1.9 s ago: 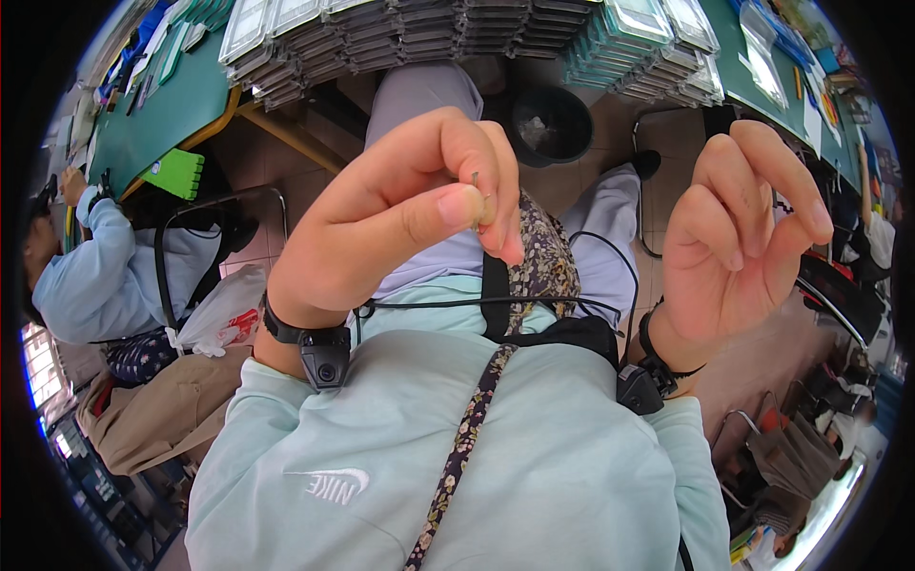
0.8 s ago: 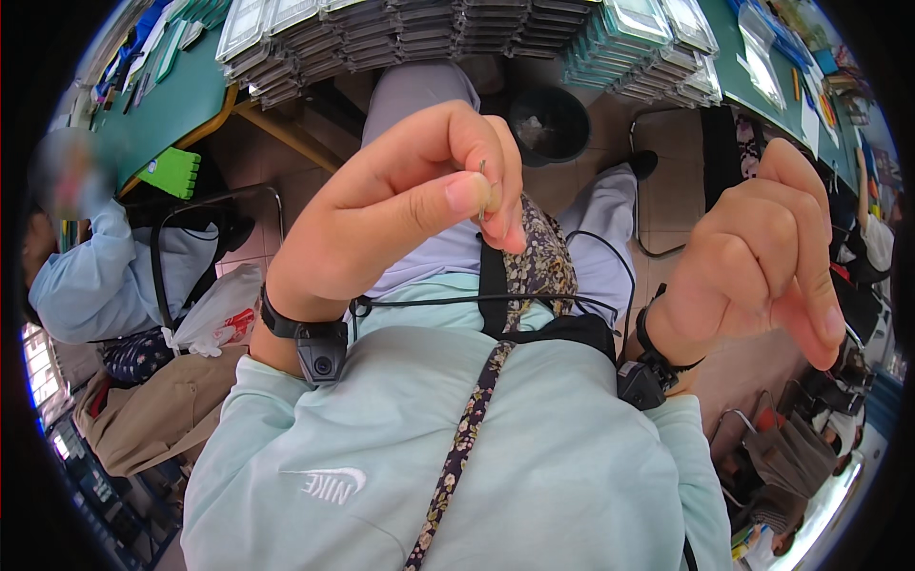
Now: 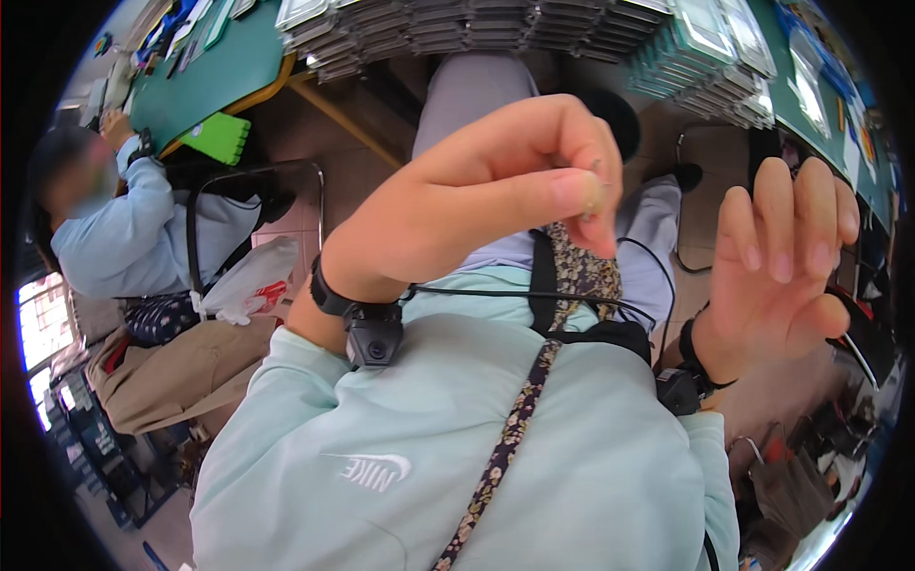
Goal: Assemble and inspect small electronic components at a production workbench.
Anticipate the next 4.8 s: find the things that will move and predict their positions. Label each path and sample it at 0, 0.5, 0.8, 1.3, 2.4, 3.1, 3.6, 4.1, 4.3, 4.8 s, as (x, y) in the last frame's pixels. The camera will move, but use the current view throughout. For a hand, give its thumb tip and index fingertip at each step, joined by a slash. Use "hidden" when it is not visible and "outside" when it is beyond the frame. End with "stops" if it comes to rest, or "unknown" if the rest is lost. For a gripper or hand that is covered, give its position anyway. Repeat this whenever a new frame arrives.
small silver metal wire clip: (593, 193) (624, 243) (642, 275) (638, 268) (636, 273) (635, 267) (620, 263) (607, 265) (615, 267) (623, 267)
left hand: (575, 180)/(581, 193) (611, 220)/(616, 237) (630, 254)/(635, 266) (633, 251)/(631, 260) (653, 248)/(640, 258) (644, 235)/(633, 259) (626, 228)/(607, 249) (617, 226)/(601, 250) (625, 228)/(608, 252) (634, 241)/(611, 260)
right hand: (842, 359)/(844, 236) (669, 280)/(703, 231) (656, 284)/(690, 245) (642, 278)/(671, 246) (649, 268)/(669, 243) (720, 279)/(725, 255) (792, 480)/(787, 480) (662, 553)/(681, 566) (603, 565)/(603, 560) (675, 553)/(671, 551)

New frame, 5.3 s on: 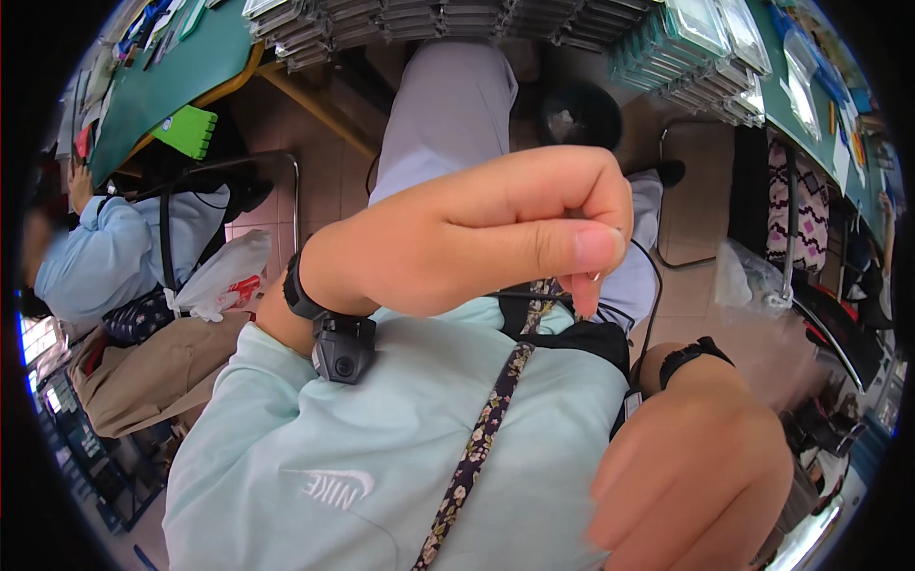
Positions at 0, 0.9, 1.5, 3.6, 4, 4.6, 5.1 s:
small silver metal wire clip: (596, 274) (582, 264) (579, 268) (583, 259) (581, 259) (579, 257) hidden
left hand: (616, 239)/(587, 264) (591, 233)/(569, 254) (590, 239)/(567, 253) (590, 234)/(576, 248) (588, 233)/(572, 252) (590, 230)/(574, 244) unknown
right hand: outside (833, 280)/(828, 227) (836, 294)/(822, 209) (846, 330)/(822, 225) (848, 299)/(810, 199) (818, 352)/(801, 217) (784, 386)/(816, 251)

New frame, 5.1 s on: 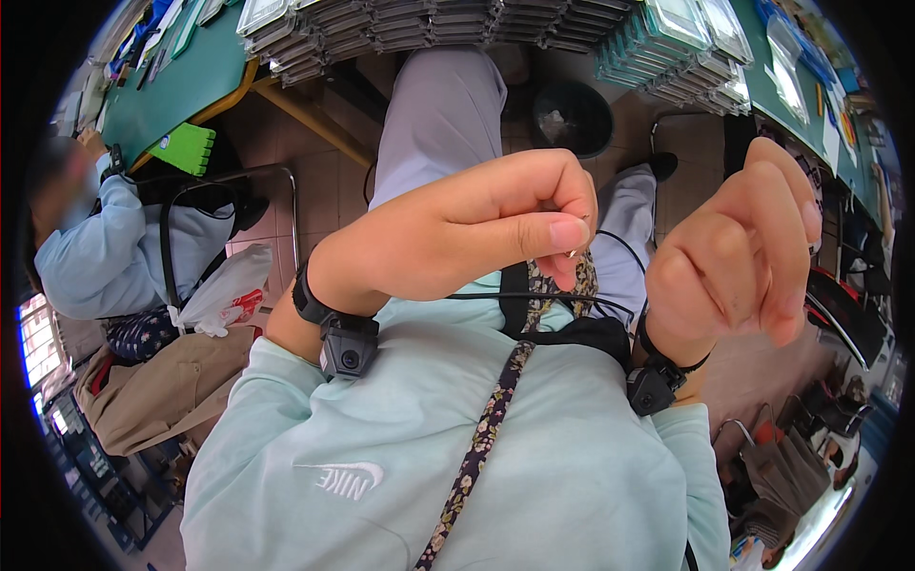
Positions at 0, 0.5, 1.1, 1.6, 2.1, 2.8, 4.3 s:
small silver metal wire clip: hidden hidden (584, 247) (582, 247) hidden hidden (618, 274)
right hand: (780, 363)/(803, 233) (770, 364)/(806, 245) (794, 298)/(800, 226) (753, 350)/(792, 236) (726, 379)/(805, 264) (737, 387)/(801, 260) (590, 282)/(624, 209)

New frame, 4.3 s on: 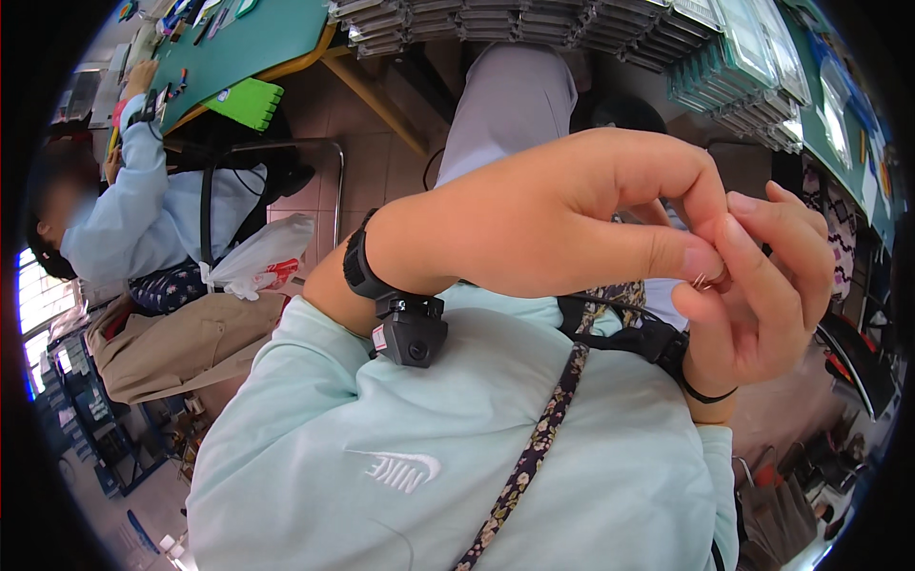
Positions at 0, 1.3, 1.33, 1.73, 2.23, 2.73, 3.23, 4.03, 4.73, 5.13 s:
left hand: (708, 264)/(712, 256) (696, 279)/(686, 266) (698, 278)/(688, 266) (706, 279)/(705, 261) (696, 278)/(694, 262) (686, 276)/(695, 256) (688, 299)/(703, 274) (695, 286)/(685, 271) (700, 283)/(691, 272) (692, 277)/(694, 263)
right hand: (675, 285)/(717, 223) (642, 317)/(697, 201) (641, 316)/(696, 201) (653, 319)/(701, 206) (660, 310)/(700, 229) (671, 310)/(684, 205) (656, 306)/(699, 238) (670, 300)/(733, 245) (660, 296)/(707, 239) (659, 297)/(691, 218)

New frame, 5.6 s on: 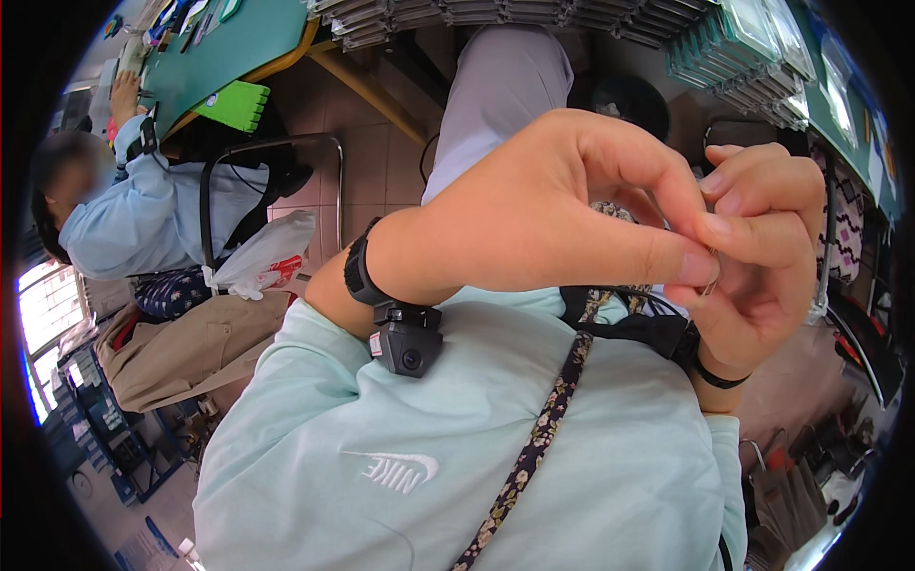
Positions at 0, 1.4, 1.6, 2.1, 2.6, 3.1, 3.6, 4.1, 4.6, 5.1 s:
small silver metal wire clip: (712, 274) (714, 263) (716, 261) (689, 261) (676, 274) (783, 293) (779, 268) (767, 264) (776, 277) hidden
left hand: (696, 274)/(707, 259) (697, 263)/(713, 241) (700, 257)/(716, 241) (675, 247)/(685, 246) (667, 264)/(670, 263) (684, 248)/(700, 205) (714, 215)/(745, 213) (707, 201)/(740, 173) (707, 237)/(748, 207) (802, 250)/(820, 251)
right hand: (656, 306)/(700, 223) (652, 309)/(704, 218) (656, 303)/(708, 217) (690, 313)/(701, 224) (686, 278)/(698, 248) (781, 277)/(783, 261) (792, 244)/(770, 230) (763, 239)/(750, 227) (780, 257)/(772, 250) (805, 310)/(805, 318)

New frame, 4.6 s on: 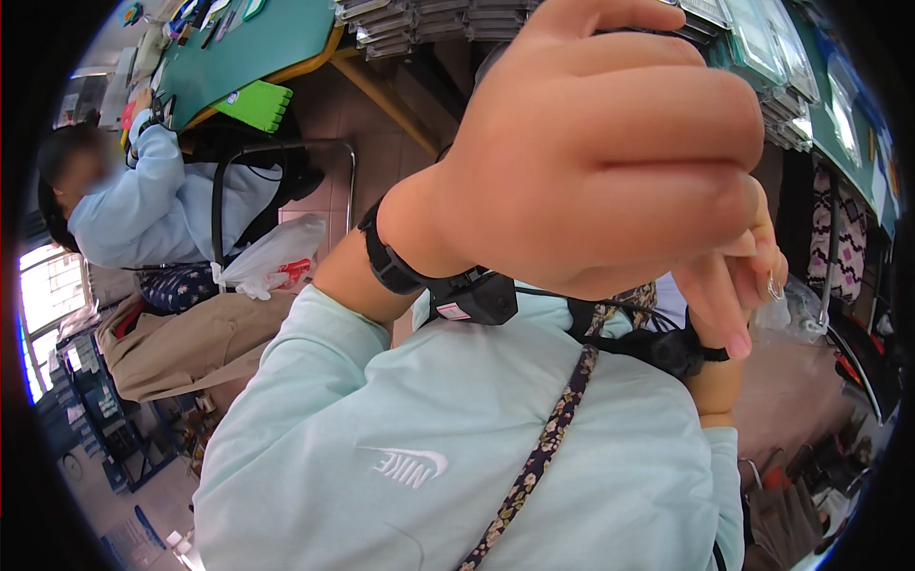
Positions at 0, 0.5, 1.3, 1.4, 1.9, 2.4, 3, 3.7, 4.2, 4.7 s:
small silver metal wire clip: (773, 288) hidden hidden hidden hidden (828, 353) stops
left hand: (709, 250)/(746, 222) (794, 258)/(809, 258) (847, 298)/(844, 282) (848, 305)/(846, 290) (834, 298)/(850, 299) (806, 295)/(849, 299) (814, 278)/(847, 309) (807, 279)/(848, 306) (802, 269)/(846, 302) (792, 256)/(842, 278)
right hand: (777, 270)/(770, 263) (801, 319)/(801, 327) (829, 284)/(840, 293) (824, 277)/(838, 281) (815, 322)/(829, 329) (824, 348)/(828, 336) (824, 332)/(826, 326) (820, 326)/(817, 339) (816, 323)/(822, 343) (821, 317)/(824, 304)

